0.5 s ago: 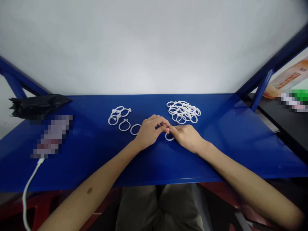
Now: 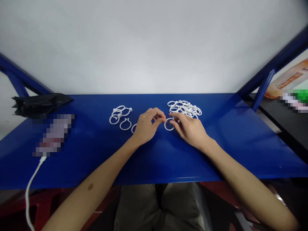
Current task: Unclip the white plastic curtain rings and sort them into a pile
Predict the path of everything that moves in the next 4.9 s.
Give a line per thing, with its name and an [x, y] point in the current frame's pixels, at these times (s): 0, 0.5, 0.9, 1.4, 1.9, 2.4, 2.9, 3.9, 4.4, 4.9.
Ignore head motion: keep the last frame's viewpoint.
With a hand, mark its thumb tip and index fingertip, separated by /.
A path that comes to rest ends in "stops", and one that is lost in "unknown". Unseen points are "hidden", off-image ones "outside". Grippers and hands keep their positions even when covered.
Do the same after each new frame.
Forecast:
white plastic curtain ring: [169, 124] [191, 108] hidden hidden hidden hidden hidden hidden hidden hidden
white plastic curtain ring: [152, 123] [152, 123] [152, 123] [165, 127] [171, 122] [166, 122] [166, 129] [168, 132] [193, 111] hidden
white plastic curtain ring: [136, 129] [136, 129] [136, 129] [136, 129] [136, 129] [136, 129] [136, 129] [136, 129] [136, 129] [142, 126]
left hand: [166, 117]/[164, 120] [153, 116]/[151, 111] [152, 118]/[151, 120] [165, 118]/[166, 117] [168, 120]/[168, 115] [163, 117]/[163, 119] [166, 121]/[164, 119] [170, 120]/[166, 125] [146, 121]/[147, 117] [144, 121]/[144, 122]
right hand: [171, 123]/[169, 116] [186, 104]/[186, 106] [188, 102]/[188, 105] [170, 123]/[169, 121] [175, 120]/[172, 117] [168, 127]/[167, 121] [169, 127]/[168, 126] [169, 129]/[169, 130] [188, 107]/[185, 106] [185, 108]/[183, 107]

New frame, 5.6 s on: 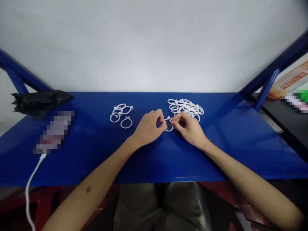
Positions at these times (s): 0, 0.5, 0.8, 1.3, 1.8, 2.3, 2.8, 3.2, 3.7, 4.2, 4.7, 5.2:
white plastic curtain ring: [168, 125] [170, 125] [169, 126] [168, 129] [168, 129] [175, 124] [197, 107] hidden hidden hidden hidden hidden
white plastic curtain ring: [126, 123] [126, 123] [126, 123] [126, 123] [126, 123] [131, 122] [135, 122] [155, 117] [167, 121] [172, 127] [173, 133] [195, 110]
white plastic curtain ring: [127, 110] [127, 110] [127, 110] [127, 110] [127, 110] [127, 110] [127, 110] [127, 110] [127, 110] [127, 110] [127, 110] [138, 112]
left hand: [163, 122]/[161, 123] [172, 121]/[166, 118] [173, 124]/[170, 120] [170, 123]/[166, 124] [169, 122]/[168, 125] [165, 120]/[159, 113] [161, 123]/[158, 117] [162, 120]/[157, 109] [171, 126]/[166, 117] [169, 119]/[166, 123] [168, 123]/[167, 129] [147, 106]/[141, 103]
right hand: [171, 122]/[173, 121] [173, 121]/[172, 120] [172, 121]/[173, 119] [170, 125]/[174, 126] [172, 124]/[174, 125] [177, 120]/[175, 121] [191, 103]/[190, 103] [188, 106]/[187, 103] [173, 120]/[173, 119] [173, 122]/[172, 123] [173, 128]/[172, 130] [189, 107]/[186, 106]

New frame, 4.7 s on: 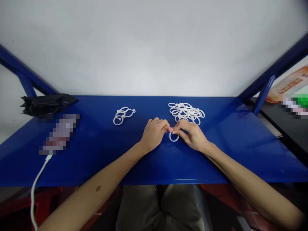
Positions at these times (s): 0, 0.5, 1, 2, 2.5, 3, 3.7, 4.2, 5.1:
white plastic curtain ring: [174, 135] [195, 115] hidden hidden hidden hidden hidden hidden hidden
white plastic curtain ring: [129, 113] [141, 115] [152, 118] [171, 128] [173, 135] [189, 114] hidden hidden hidden
white plastic curtain ring: [120, 116] [120, 116] [120, 116] [120, 116] [120, 116] [120, 116] [152, 114] [172, 120] [169, 125]
left hand: [169, 126]/[168, 132] [148, 109]/[143, 107] [153, 119]/[157, 116] [173, 124]/[165, 126] [170, 125]/[166, 126] [156, 115]/[153, 113] [153, 117]/[155, 114] [170, 126]/[171, 127] [167, 118]/[163, 124]
right hand: [174, 131]/[173, 133] [189, 111]/[186, 110] [194, 108]/[192, 107] [173, 127]/[169, 126] [174, 131]/[167, 130] [187, 113]/[181, 109] [197, 106]/[196, 107] [181, 117]/[180, 114] [173, 127]/[170, 120]

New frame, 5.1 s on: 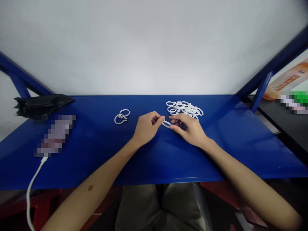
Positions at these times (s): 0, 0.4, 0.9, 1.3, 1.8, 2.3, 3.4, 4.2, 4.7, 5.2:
white plastic curtain ring: [167, 124] [171, 125] [168, 131] [169, 131] [187, 112] hidden hidden hidden hidden hidden
white plastic curtain ring: [125, 113] [125, 113] [125, 113] [125, 113] [142, 115] [161, 117] [176, 118] [174, 127] [174, 132] [174, 132]
white plastic curtain ring: [119, 119] [119, 119] [119, 119] [119, 119] [139, 119] [155, 119] [161, 123] hidden hidden hidden
left hand: [164, 117]/[161, 122] [167, 117]/[164, 124] [168, 122]/[165, 126] [167, 123]/[166, 128] [132, 111]/[130, 111] [159, 118]/[161, 114] [168, 122]/[168, 121] [169, 123]/[167, 121] [165, 126]/[165, 126] [165, 125]/[165, 127]
right hand: [171, 125]/[168, 119] [175, 122]/[170, 121] [172, 127]/[170, 130] [173, 127]/[168, 129] [184, 112]/[179, 108] [180, 115]/[175, 110] [175, 120]/[173, 113] [173, 123]/[171, 122] [172, 128]/[172, 131] [171, 128]/[170, 131]

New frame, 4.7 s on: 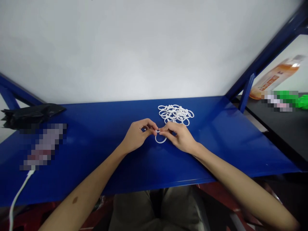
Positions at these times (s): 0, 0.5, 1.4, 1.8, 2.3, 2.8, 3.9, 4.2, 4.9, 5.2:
white plastic curtain ring: [161, 137] [161, 136] [158, 129] [162, 120] hidden hidden hidden hidden hidden hidden
white plastic curtain ring: hidden hidden [152, 129] [152, 129] [152, 127] [158, 128] [160, 132] [160, 132] [160, 133] [159, 136]
left hand: [156, 131]/[156, 130] [155, 129]/[156, 131] [153, 123]/[152, 125] [152, 123]/[152, 115] [155, 131]/[152, 124] [159, 132]/[160, 122] [155, 125]/[159, 125] [156, 125]/[159, 125] [154, 126]/[156, 117] [153, 127]/[158, 120]
right hand: [161, 133]/[162, 135] [161, 133]/[161, 135] [160, 137]/[159, 130] [164, 127]/[164, 120] [166, 122]/[165, 112] [163, 124]/[162, 118] [161, 130]/[163, 131] [161, 129]/[162, 129] [161, 131]/[164, 134] [161, 134]/[162, 137]

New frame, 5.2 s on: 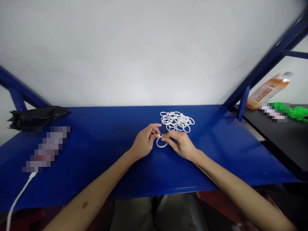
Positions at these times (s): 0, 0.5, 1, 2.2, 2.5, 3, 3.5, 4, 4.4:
white plastic curtain ring: [162, 141] [163, 133] [161, 134] [159, 129] [159, 129] [156, 128] stops
pile of white curtain rings: [177, 121] [177, 121] [177, 121] [174, 123] [173, 121] [168, 124] stops
left hand: [156, 133]/[161, 126] [158, 128]/[161, 129] [157, 127]/[160, 126] [152, 129]/[153, 123] stops
right hand: [163, 139]/[164, 142] [164, 135]/[163, 125] [162, 141]/[162, 137] [174, 123]/[175, 117] [177, 121]/[182, 114] [168, 130]/[172, 117] [171, 126]/[178, 114] [168, 130]/[173, 118] [169, 128]/[175, 115]

